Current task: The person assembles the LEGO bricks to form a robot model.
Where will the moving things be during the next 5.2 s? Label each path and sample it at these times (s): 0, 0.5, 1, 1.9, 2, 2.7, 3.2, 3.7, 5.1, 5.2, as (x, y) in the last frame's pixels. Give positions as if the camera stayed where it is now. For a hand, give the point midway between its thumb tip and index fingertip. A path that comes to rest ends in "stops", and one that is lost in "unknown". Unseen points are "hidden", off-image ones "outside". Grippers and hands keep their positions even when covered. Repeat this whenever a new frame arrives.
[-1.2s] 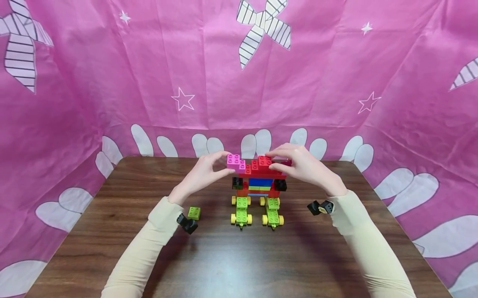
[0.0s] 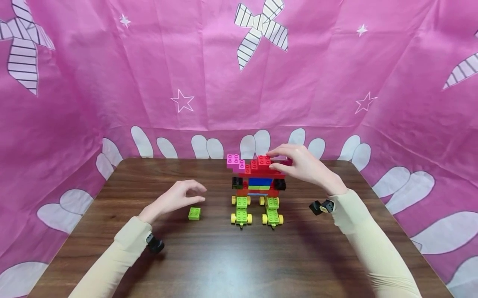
small lime green square brick: (194, 214) (194, 214) (195, 213) (193, 201) (193, 199) (193, 170) (201, 152) (225, 144) (267, 155) (267, 156)
left hand: (208, 197) (194, 214) (194, 216) (192, 204) (192, 202) (192, 172) (198, 153) (224, 146) (267, 156) (267, 157)

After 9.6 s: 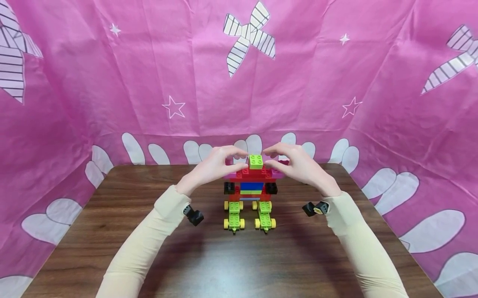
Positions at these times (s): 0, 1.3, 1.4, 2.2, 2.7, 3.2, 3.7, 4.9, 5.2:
lime green car base with blue wheels: hidden (312, 180) (312, 180) (312, 178) (313, 181) (313, 182) (313, 187) (314, 191) (315, 192)
left hand: (252, 162) (234, 168) (234, 168) (231, 168) stops
right hand: (270, 161) (314, 170) (316, 172) (319, 181) (321, 183) (320, 185) (322, 188) (322, 192) (323, 192)

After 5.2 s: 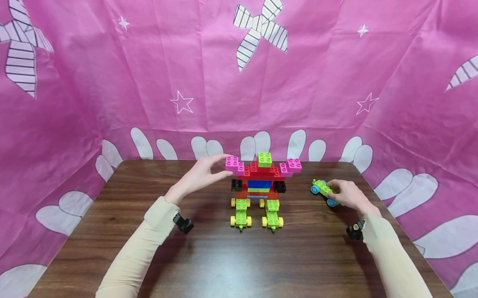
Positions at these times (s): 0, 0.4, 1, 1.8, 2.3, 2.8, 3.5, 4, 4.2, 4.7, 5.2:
lime green car base with blue wheels: (325, 191) (329, 188) (336, 171) (328, 144) (305, 142) (284, 145) (270, 153) (268, 154) stops
right hand: (334, 192) (338, 189) (345, 172) (336, 145) (314, 143) (290, 146) (274, 153) (272, 155) (272, 155) stops

